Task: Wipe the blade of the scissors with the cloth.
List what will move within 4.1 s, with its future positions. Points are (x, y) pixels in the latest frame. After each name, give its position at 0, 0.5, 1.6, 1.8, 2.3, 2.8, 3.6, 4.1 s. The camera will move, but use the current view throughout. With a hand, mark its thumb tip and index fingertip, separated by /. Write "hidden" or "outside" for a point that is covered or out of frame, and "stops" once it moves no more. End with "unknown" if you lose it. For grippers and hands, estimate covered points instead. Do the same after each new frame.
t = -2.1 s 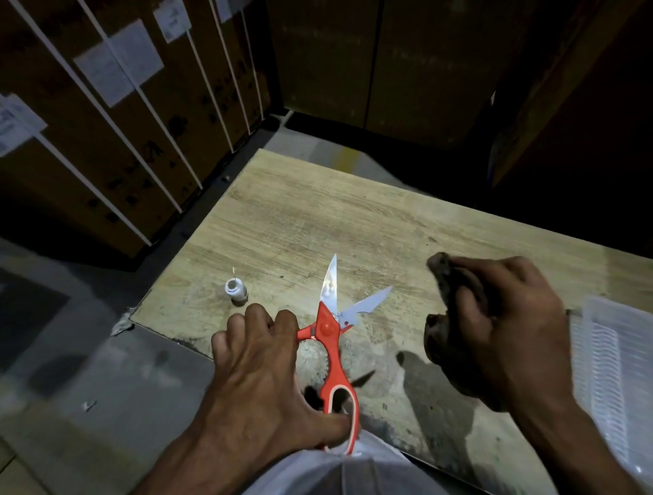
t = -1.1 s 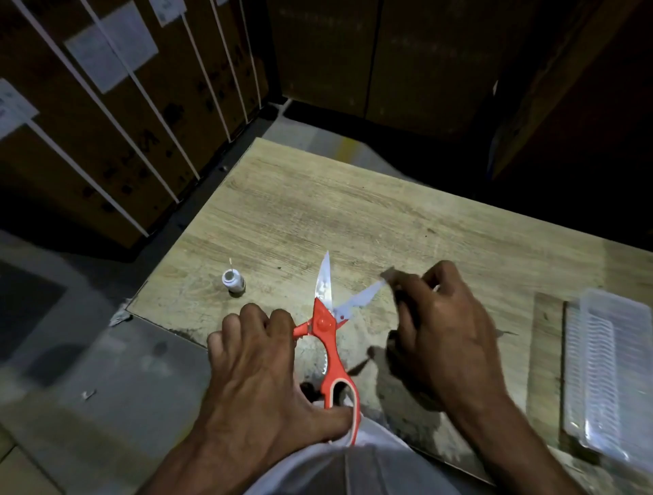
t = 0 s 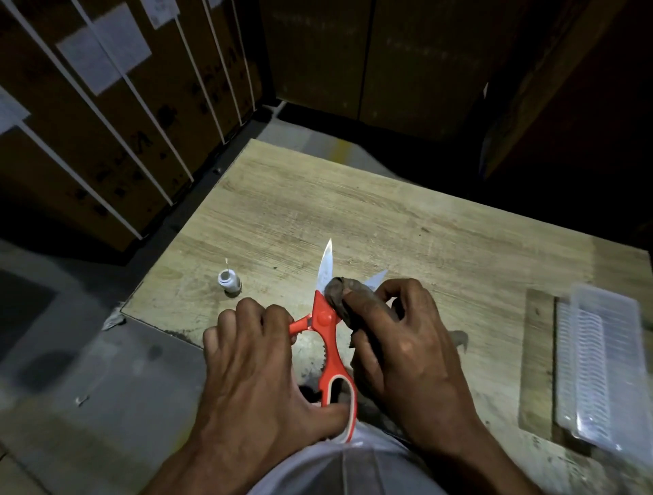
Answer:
red-handled scissors: (328, 329) (331, 337) (318, 346) (318, 342) (327, 338) (327, 328) (328, 322) (324, 321)
grey-brown cloth: (347, 304) (460, 337) (425, 331) (399, 337) (358, 311) (460, 285) (355, 324) (413, 263)
left hand: (351, 403)/(291, 347) (351, 412)/(293, 353) (347, 430)/(283, 363) (346, 416)/(285, 355) (353, 417)/(294, 355) (348, 393)/(294, 334) (351, 397)/(298, 341) (346, 385)/(292, 330)
right hand: (363, 334)/(344, 284) (478, 285)/(470, 266) (428, 287)/(420, 266) (414, 295)/(403, 265) (369, 306)/(362, 285) (473, 238)/(464, 219) (326, 252)/(322, 259) (428, 209)/(415, 192)

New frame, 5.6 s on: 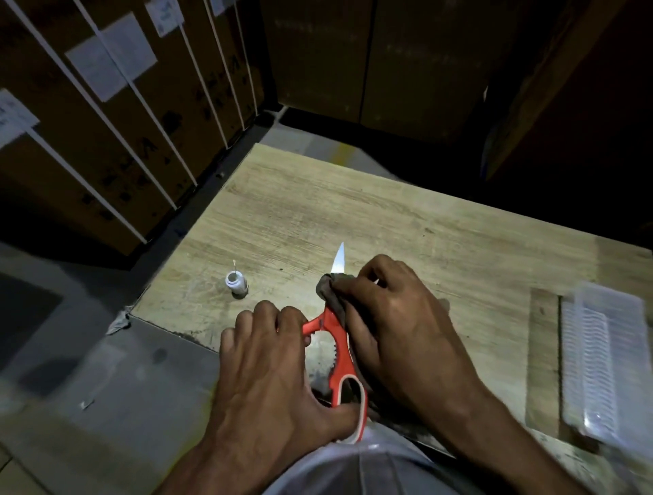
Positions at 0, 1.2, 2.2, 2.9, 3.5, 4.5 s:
red-handled scissors: (338, 333) (337, 329) (336, 306) (346, 314) (337, 316) (338, 313)
grey-brown cloth: (337, 301) (333, 297) (395, 276) (370, 302) (379, 291) (360, 305)
left hand: (360, 402)/(307, 348) (359, 387)/(309, 325) (359, 362)/(307, 310) (368, 384)/(315, 329) (363, 379)/(310, 322) (361, 385)/(308, 330)
right hand: (333, 293)/(331, 283) (333, 298)/(328, 287) (403, 235)/(389, 219) (355, 239)/(349, 235) (393, 249)/(385, 230) (337, 237)/(328, 239)

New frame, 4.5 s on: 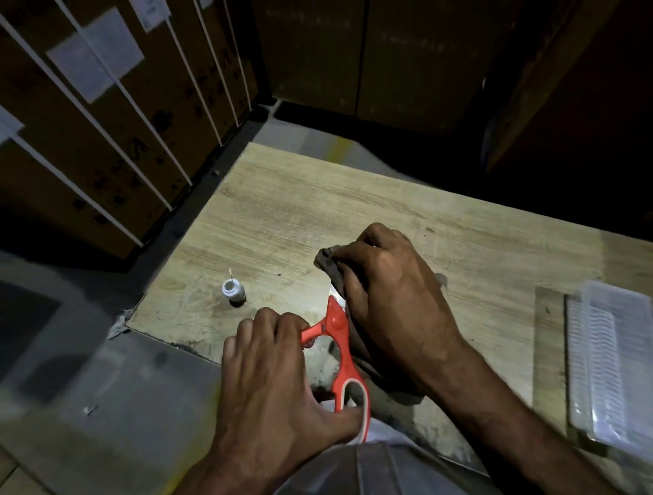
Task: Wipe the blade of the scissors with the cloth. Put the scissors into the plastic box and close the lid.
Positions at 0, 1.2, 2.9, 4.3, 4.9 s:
red-handled scissors: (338, 332) (366, 278) (613, 72) outside outside
grey-brown cloth: (361, 337) (471, 356) stops
clear plastic lid: (619, 367) (619, 367) (619, 367) outside outside
clear plastic box with white slotted tray: (607, 374) (607, 374) (607, 374) (628, 370) (624, 365)
left hand: (364, 410)/(307, 351) (395, 345)/(355, 296) (536, 149)/(497, 177) (576, 418)/(604, 418) (608, 418)/(629, 435)
right hand: (335, 254)/(326, 253) (394, 307)/(374, 314) (613, 65)/(551, 81) (619, 447)/outside (628, 432)/outside

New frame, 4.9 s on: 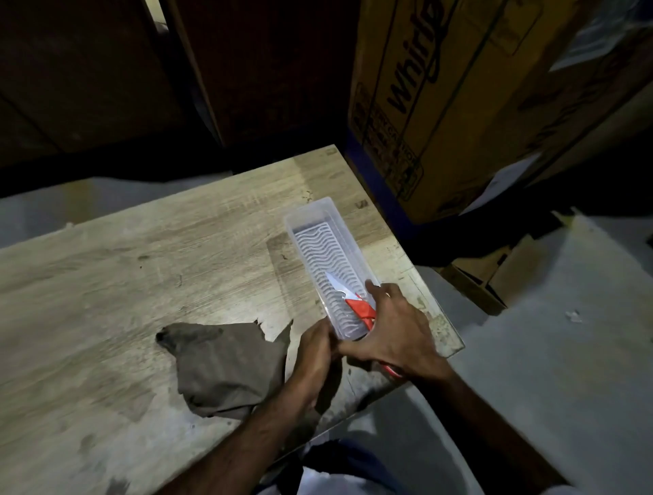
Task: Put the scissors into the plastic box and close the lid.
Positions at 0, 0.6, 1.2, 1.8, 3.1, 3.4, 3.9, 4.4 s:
red-handled scissors: (365, 315) (372, 310) (383, 317) (369, 317) (333, 289) (339, 295) stops
clear plastic lid: (333, 266) (321, 270) (335, 281) (328, 270) (212, 327) (325, 303) (340, 283) (337, 279)
clear plastic box with white slotted tray: (331, 272) (320, 276) (335, 286) (330, 281) (338, 283) stops
left hand: (335, 329)/(355, 327) (359, 329)/(346, 321) (317, 316)/(298, 308) (311, 315)/(317, 315) (211, 384)/(215, 356) (310, 341)/(314, 335) (305, 242)/(281, 232) (311, 220)/(304, 228)
right hand: (330, 343)/(367, 278) (346, 353)/(364, 277) (342, 355)/(379, 285) (328, 354)/(365, 278) (329, 291)/(336, 272) (346, 353)/(363, 306) (329, 351)/(356, 304) (325, 332)/(353, 295)

